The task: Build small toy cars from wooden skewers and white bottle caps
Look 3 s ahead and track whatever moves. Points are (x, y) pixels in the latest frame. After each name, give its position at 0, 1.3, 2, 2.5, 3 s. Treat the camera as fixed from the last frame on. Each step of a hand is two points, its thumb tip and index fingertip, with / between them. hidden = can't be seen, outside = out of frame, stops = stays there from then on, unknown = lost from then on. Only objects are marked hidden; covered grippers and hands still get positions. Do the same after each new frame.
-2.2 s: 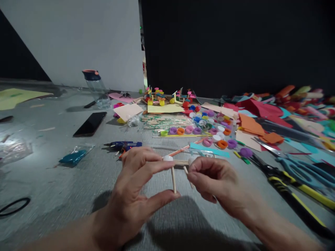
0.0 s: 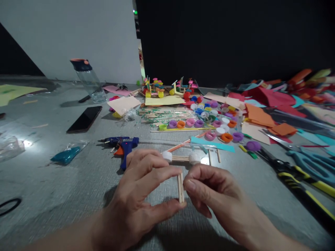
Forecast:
left hand: (181, 198)/(182, 175) (184, 206)/(187, 180) (179, 198)/(178, 172) unknown
right hand: (185, 180)/(191, 196) (184, 185)/(190, 195) (188, 171)/(194, 184) (138, 161)/(144, 165) (120, 146)/(125, 147)

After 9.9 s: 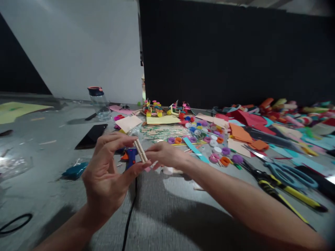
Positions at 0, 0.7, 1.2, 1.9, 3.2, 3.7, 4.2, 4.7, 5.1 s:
short wooden stick: (140, 152) (177, 176) (182, 179) (182, 180) (181, 183) (181, 183) (181, 184) (181, 182) (182, 185)
short wooden stick: (142, 151) (179, 176) (183, 178) (184, 180) (183, 183) (183, 183) (183, 184) (182, 182) (184, 185)
short wooden stick: hidden (190, 173) (186, 177) (186, 179) (185, 182) (185, 182) (185, 183) (184, 182) (186, 185)
left hand: (150, 160)/(137, 139) (177, 183)/(178, 168) (183, 186)/(181, 169) (181, 186)/(182, 170) (183, 190)/(186, 173) (183, 189)/(185, 173) (183, 190)/(187, 174) (185, 191)/(183, 172) (189, 200)/(183, 167)
right hand: (143, 151)/(146, 155) (188, 169)/(195, 178) (185, 171)/(192, 179) (184, 175)/(192, 181) (183, 177)/(192, 185) (187, 172)/(197, 188) (185, 175)/(195, 190) (189, 180)/(192, 194) (187, 191)/(188, 197)

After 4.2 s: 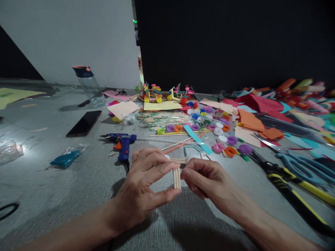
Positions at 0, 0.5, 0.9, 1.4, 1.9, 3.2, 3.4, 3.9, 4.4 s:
short wooden stick: (175, 178) (174, 177) (175, 181) (175, 177) (174, 176) (177, 181) (176, 179) (165, 153) (158, 140)
short wooden stick: (177, 178) (176, 176) (177, 181) (178, 177) (176, 176) (180, 181) (178, 179) (167, 153) (159, 141)
short wooden stick: (180, 178) (178, 176) (180, 180) (179, 176) (179, 175) (182, 181) (181, 179) (168, 152) (160, 141)
left hand: (177, 185)/(181, 168) (178, 187)/(177, 165) (183, 198)/(177, 159) (182, 188)/(182, 164) (180, 186)/(181, 164) (184, 199)/(183, 166) (183, 194)/(181, 166) (168, 159)/(169, 145) (158, 145)/(162, 137)
right hand: (179, 169)/(191, 186) (183, 175)/(186, 190) (179, 189)/(182, 195) (179, 179)/(184, 193) (180, 179)/(185, 193) (180, 189)/(186, 196) (180, 186)/(184, 194) (191, 163)/(194, 174) (195, 159)/(194, 167)

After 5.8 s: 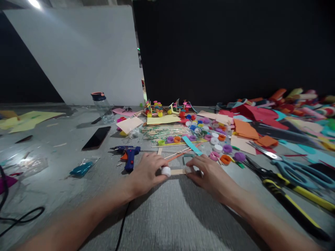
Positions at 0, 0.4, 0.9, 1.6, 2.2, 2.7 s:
thin wooden skewer: (176, 154) (176, 154) (176, 154) (176, 154) (159, 156) (160, 159)
left hand: (166, 176)/(168, 170) (167, 175)/(169, 165) (148, 150)/(151, 148) (150, 153)/(152, 151) (160, 158)/(161, 164) (159, 157)/(161, 160)
right hand: (189, 171)/(187, 169) (192, 168)/(191, 165) (173, 153)/(172, 156) (160, 154)/(157, 148) (161, 157)/(160, 152) (164, 159)/(164, 159)

